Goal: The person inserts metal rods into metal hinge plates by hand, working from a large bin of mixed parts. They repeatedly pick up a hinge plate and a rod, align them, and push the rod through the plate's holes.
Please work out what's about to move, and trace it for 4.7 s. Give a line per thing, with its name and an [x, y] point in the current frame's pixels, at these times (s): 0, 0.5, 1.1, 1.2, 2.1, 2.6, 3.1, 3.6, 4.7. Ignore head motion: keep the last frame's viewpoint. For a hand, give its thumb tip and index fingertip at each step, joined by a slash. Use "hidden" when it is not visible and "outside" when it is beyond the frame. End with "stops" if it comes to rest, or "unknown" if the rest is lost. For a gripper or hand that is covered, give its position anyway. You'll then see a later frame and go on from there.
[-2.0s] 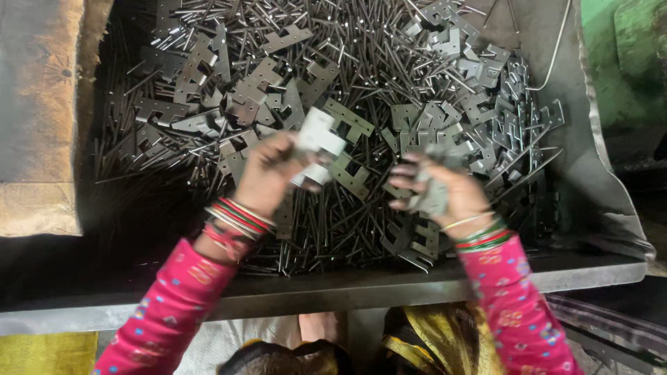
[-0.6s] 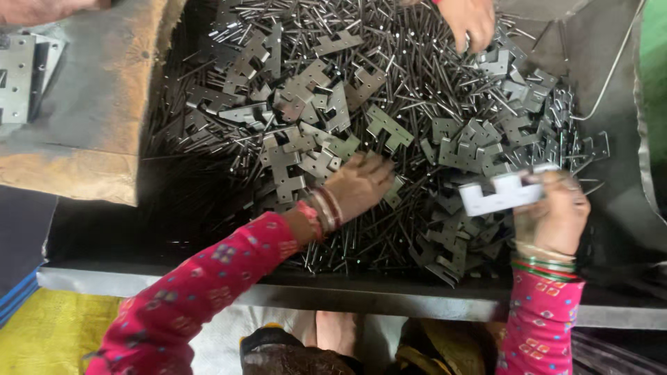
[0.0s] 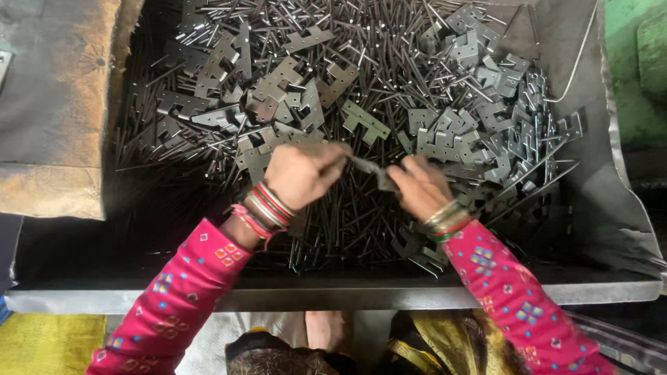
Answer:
notched steel hinge plate: [384, 179] [484, 172] [292, 156] [229, 119] outside outside hidden hidden hidden
notched steel hinge plate: [356, 162] [289, 109] [288, 162] [229, 121] outside hidden hidden hidden hidden
notched steel hinge plate: hidden hidden hidden hidden [494, 153] [360, 159] [359, 145] [388, 173] outside
notched steel hinge plate: hidden hidden hidden hidden hidden [326, 145] [296, 130] [335, 164] outside
left hand: [336, 165]/[339, 153] [291, 116]/[298, 105] [280, 171]/[283, 140] [218, 160]/[213, 128] [312, 164]/[325, 145] [312, 151]/[311, 143] [280, 126]/[276, 137] [350, 183]/[340, 148] [286, 160]/[293, 147]
right hand: [394, 173]/[401, 171] [487, 140]/[478, 143] [382, 252]/[393, 221] [391, 246]/[405, 231] [509, 193]/[506, 167] [375, 169]/[369, 151] [365, 163]/[371, 153] [385, 158]/[372, 153] [516, 120]/[519, 108]

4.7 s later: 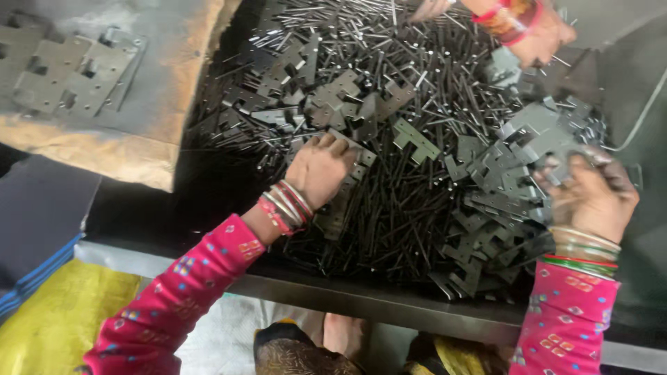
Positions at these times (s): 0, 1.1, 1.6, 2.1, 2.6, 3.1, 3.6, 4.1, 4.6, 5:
notched steel hinge plate: [543, 135] [575, 183] [422, 169] [412, 182] [233, 70] [70, 57] hidden hidden hidden hidden
notched steel hinge plate: [416, 141] [418, 107] [409, 168] [405, 185] [227, 74] [42, 60] hidden hidden hidden hidden
notched steel hinge plate: hidden hidden hidden hidden hidden hidden [573, 173] [409, 184] [441, 172] [388, 160]
notched steel hinge plate: hidden hidden hidden hidden hidden hidden hidden [363, 150] [392, 152] [379, 163]
left hand: [346, 166]/[354, 155] [399, 118]/[395, 110] [402, 193]/[402, 168] [388, 195]/[399, 174] [202, 115]/[208, 88] [243, 104]/[236, 93] [335, 149]/[336, 135] [351, 131]/[347, 107] [392, 177]/[389, 143] [363, 169]/[375, 142]
right hand: [580, 164]/[584, 153] [556, 168]/[549, 169] [424, 171]/[411, 172] [464, 155]/[473, 148] [455, 163]/[466, 151] [462, 145]/[473, 137] [637, 157]/[576, 145] [399, 193]/[409, 187] [436, 156]/[421, 154] [470, 152]/[496, 155]

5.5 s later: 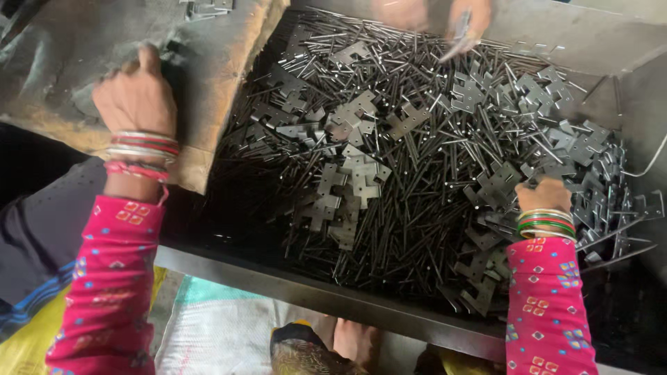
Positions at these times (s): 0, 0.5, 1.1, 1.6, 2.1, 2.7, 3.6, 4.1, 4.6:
notched steel hinge plate: [167, 60] [195, 72] [195, 72] [195, 72] [195, 72] [195, 72] hidden hidden hidden
notched steel hinge plate: [158, 60] [173, 74] [173, 74] [173, 74] [173, 74] [173, 74] hidden hidden hidden
notched steel hinge plate: hidden [582, 169] [412, 175] [516, 177] [402, 160] [239, 58] [186, 74] stops
notched steel hinge plate: hidden hidden [374, 144] [376, 136] [389, 162] [233, 60] [162, 82] stops
notched steel hinge plate: hidden hidden hidden hidden hidden hidden [539, 192] [420, 181] [560, 179]
left hand: [153, 70]/[147, 46] [387, 149]/[359, 146] [365, 140]/[370, 130] [362, 107]/[376, 121] [382, 181]/[384, 155] [226, 89]/[222, 81] [363, 175]/[364, 166] [368, 191]/[370, 166] [368, 155]/[367, 147]
right hand: [522, 186]/[536, 184] [621, 155]/[576, 141] [408, 183]/[419, 177] [515, 159]/[510, 155] [402, 171]/[406, 166] [506, 198]/[517, 189] [524, 188]/[520, 172] [429, 190]/[431, 179] [548, 164]/[544, 163]

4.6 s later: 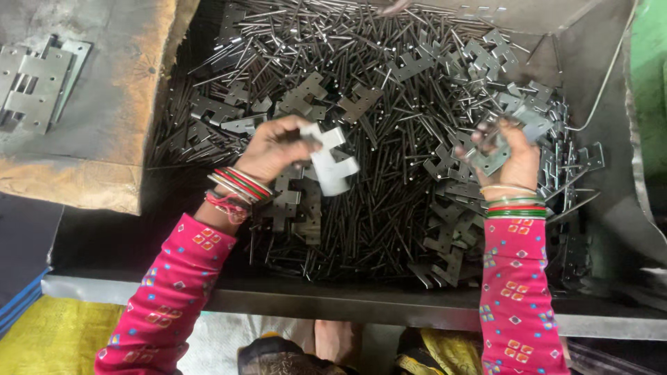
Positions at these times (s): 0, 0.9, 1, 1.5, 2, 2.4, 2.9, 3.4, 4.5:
notched steel hinge plate: [511, 140] [40, 52] [27, 58] [53, 89] [53, 89] [53, 89] hidden hidden hidden
notched steel hinge plate: [330, 159] [26, 57] [13, 62] [24, 100] [24, 100] hidden hidden hidden hidden
notched steel hinge plate: hidden hidden hidden hidden [341, 165] [337, 161] [337, 164] [322, 158] [255, 102]
notched steel hinge plate: hidden hidden hidden hidden hidden [461, 175] [468, 147] [467, 145] [265, 93]
left hand: [313, 141]/[313, 132] [48, 91]/[15, 44] [34, 86]/outside [311, 164]/[323, 138] [331, 175]/[322, 164] [331, 166]/[327, 159] [317, 140]/[327, 158] [320, 159]/[322, 150] [234, 146]/[237, 118]
right hand: [498, 126]/[494, 125] [463, 177]/[491, 172] [466, 177]/[489, 168] [469, 175]/[495, 170] [485, 143]/[473, 155] [445, 198]/[457, 178] [488, 141]/[469, 145] [450, 145]/[444, 135] [443, 146]/[466, 136]

